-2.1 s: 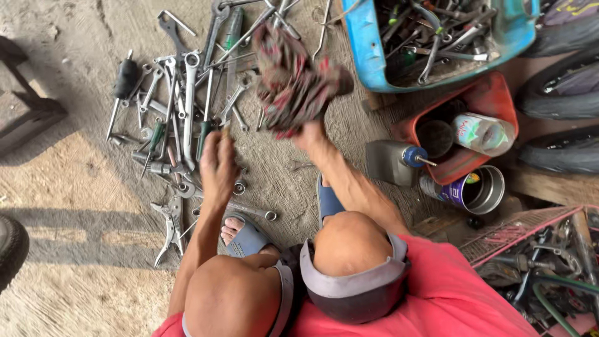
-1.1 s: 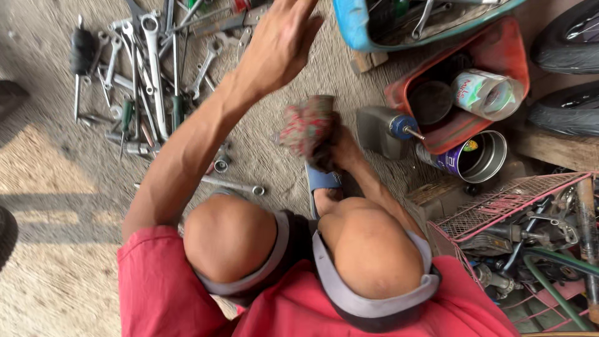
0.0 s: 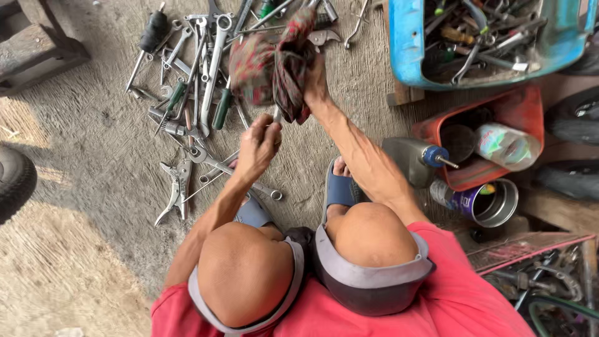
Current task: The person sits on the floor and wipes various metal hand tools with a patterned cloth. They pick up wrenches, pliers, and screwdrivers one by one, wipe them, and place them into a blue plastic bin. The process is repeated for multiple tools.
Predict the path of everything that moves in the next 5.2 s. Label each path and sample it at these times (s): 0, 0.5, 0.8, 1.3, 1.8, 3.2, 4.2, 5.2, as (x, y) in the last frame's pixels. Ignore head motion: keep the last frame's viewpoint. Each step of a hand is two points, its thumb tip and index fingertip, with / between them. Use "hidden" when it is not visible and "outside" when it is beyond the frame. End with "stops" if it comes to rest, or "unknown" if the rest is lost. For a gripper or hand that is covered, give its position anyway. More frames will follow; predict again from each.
red patterned cloth: (273, 67) (273, 84) (278, 70) (284, 126) (322, 152) (243, 103) (274, 89) (284, 121)
dull offset ring wrench: (278, 112) (292, 80) (274, 33) (268, 103) (384, 10) hidden hidden hidden
large combination wrench: (234, 174) (234, 174) (234, 174) (234, 174) (234, 174) (265, 143) (265, 129) (287, 93)
left hand: (274, 127)/(277, 132) (289, 137)/(289, 96) (296, 92)/(265, 61) (263, 85)/(278, 67) (348, 27)/outside (270, 163)/(270, 161) (261, 162)/(261, 156) (256, 112)/(256, 99)
right hand: (303, 51)/(287, 54) (291, 80)/(291, 70) (273, 77)/(273, 67) (282, 127)/(290, 117) (329, 153)/(341, 134) (248, 102)/(252, 82) (287, 49)/(288, 48) (289, 117)/(279, 113)

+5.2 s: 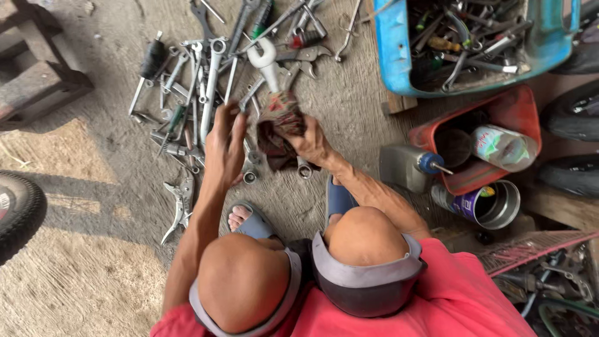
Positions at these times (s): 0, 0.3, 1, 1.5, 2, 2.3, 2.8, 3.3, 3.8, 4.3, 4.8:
red patterned cloth: (279, 131) (302, 135) (332, 163) (277, 141) (290, 99) (269, 125) (278, 113) (270, 136) (279, 131) (330, 170) (330, 168)
large combination wrench: (281, 105) (292, 67) (481, 4) stops
long green-handled screwdriver: (229, 89) (229, 89) (229, 89) (242, 151) (230, 153) (269, 112) (268, 101) (235, 82) (251, 79) (323, 62) (429, 37)
left hand: (250, 123)/(249, 111) (293, 33)/(302, 43) (252, 45)/(238, 31) (252, 160)/(245, 158) (245, 181)/(235, 166) (287, 189)/(286, 160) (266, 116)/(257, 99) (229, 59)/(242, 67) (250, 76)/(257, 74) (333, 8)/outside unknown
right hand: (284, 128)/(274, 124) (301, 147)/(302, 127) (330, 155)/(331, 150) (277, 136)/(276, 129) (307, 87)/(293, 76) (274, 130)/(270, 117) (278, 100)/(268, 98) (266, 133)/(259, 119) (272, 130)/(266, 114) (322, 175)/(328, 160) (328, 175)/(346, 138)

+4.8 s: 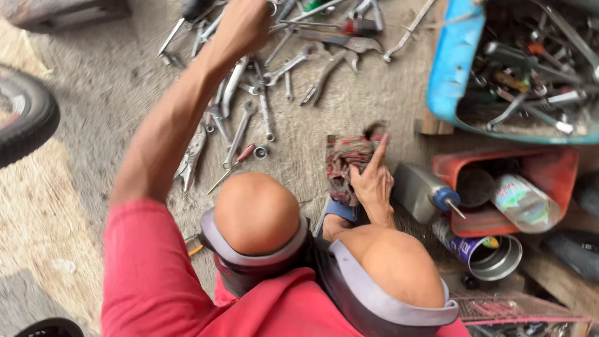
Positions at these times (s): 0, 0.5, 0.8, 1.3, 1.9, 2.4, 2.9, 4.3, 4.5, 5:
red patterned cloth: (352, 164) (346, 163) (278, 122) (267, 112) (295, 150) (333, 100) (341, 130) (272, 102) (309, 70) (300, 63)
large shiny ring wrench: (234, 82) (245, 53) (274, 111) (290, 75) (239, 128) (306, 117) (318, 73) (513, 45) stops
medium combination wrench: (239, 134) (239, 134) (239, 134) (239, 134) (239, 134) (239, 134) (239, 134) (261, 126) (268, 110) (276, 96)
right hand: (348, 170)/(378, 138) (345, 153)/(355, 140) (288, 115)/(293, 101) (280, 116)/(275, 103) (316, 159)/(314, 128) (324, 93)/(327, 65) (340, 114)/(347, 93) (277, 105)/(292, 78) (319, 45)/(319, 42) (287, 72)/(284, 61)

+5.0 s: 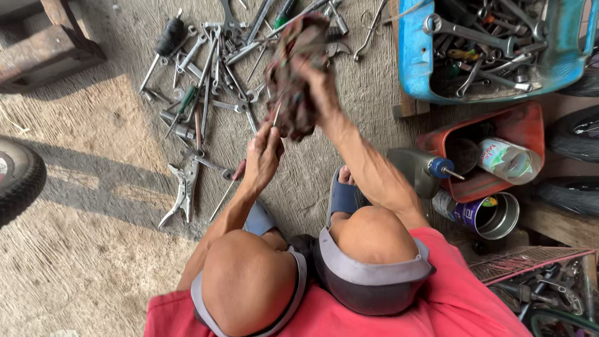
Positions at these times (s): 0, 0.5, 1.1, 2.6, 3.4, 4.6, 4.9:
red patterned cloth: (298, 77) (293, 103) (341, 97) (343, 163) (292, 76) (282, 143) (332, 76)
medium combination wrench: (278, 110) (276, 76) (322, 57) hidden (504, 55) stops
rusty flat metal file: (198, 136) (198, 136) hidden (200, 131) (241, 115) (253, 121) (260, 125)
left hand: (273, 134)/(279, 135) (282, 142)/(283, 124) (336, 37)/(335, 44) (195, 150)/(192, 145) (231, 153)/(242, 164) (240, 129)/(248, 110) (228, 129)/(226, 126)
right hand: (289, 86)/(281, 78) (290, 106)/(300, 82) (330, 122)/(344, 95) (337, 174)/(346, 148) (285, 83)/(280, 76) (279, 148)/(273, 125) (320, 105)/(314, 87)

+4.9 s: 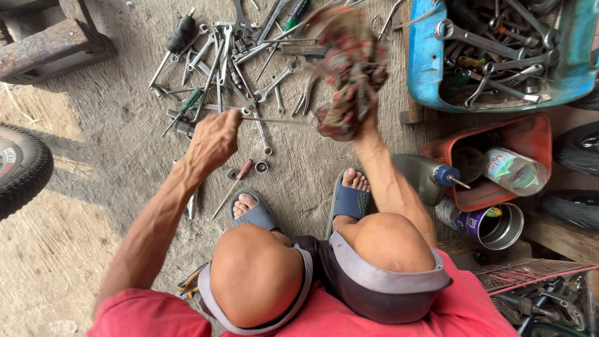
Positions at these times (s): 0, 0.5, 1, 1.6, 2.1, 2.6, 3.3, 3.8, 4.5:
red patterned cloth: (348, 75) (297, 76) (333, 145) (330, 166) (327, 160) (327, 158) (281, 88) (299, 114) (370, 74)
rusty flat metal file: (271, 121) (288, 124) (477, 35) hidden hidden hidden hidden hidden hidden
silver locking pliers: (191, 201) hidden hidden (190, 175) (196, 191) (183, 190) stops
long slender steel tool: (220, 89) (220, 89) (220, 89) (220, 89) (220, 89) (203, 116) (256, 148) (303, 57) (219, 77)
left hand: (242, 122)/(239, 120) (280, 135)/(280, 141) (433, 47)/(419, 34) (189, 169)/(177, 167) (194, 206)/(183, 198) (227, 134)/(217, 131) (260, 176)/(260, 171) (293, 167)/(302, 146) (199, 108)/(197, 105)
right hand: (336, 103)/(329, 85) (321, 78)/(316, 72) (337, 143)/(345, 130) (330, 195)/(330, 153) (329, 168)/(336, 138) (330, 168)/(337, 138) (288, 93)/(281, 87) (294, 116)/(298, 109) (348, 86)/(354, 75)

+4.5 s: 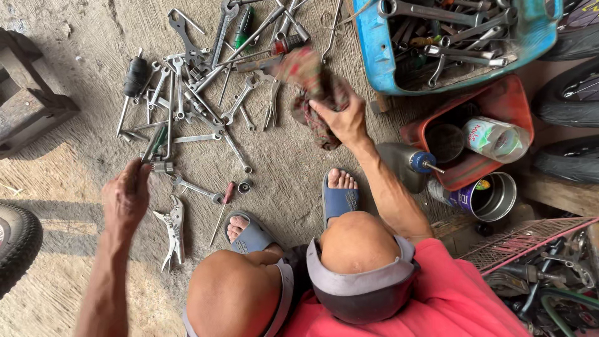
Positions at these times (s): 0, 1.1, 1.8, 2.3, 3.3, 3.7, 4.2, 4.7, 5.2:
red patterned cloth: (314, 94) (314, 161) (321, 158) (327, 155) (265, 110) (302, 93) (269, 139) (257, 131) (278, 125)
long slender steel tool: (153, 145) hidden (485, 22) stops
rusty locking pliers: (273, 80) (273, 80) (273, 80) (281, 90) (266, 163) (230, 149) (219, 147) (236, 105) (245, 128)
right hand: (294, 112)/(298, 98) (310, 170)/(313, 145) (317, 166)/(324, 139) (322, 159)/(330, 136) (267, 132)/(281, 84) (290, 88)/(288, 72) (282, 163)/(285, 125) (255, 134)/(250, 114) (280, 121)/(282, 112)

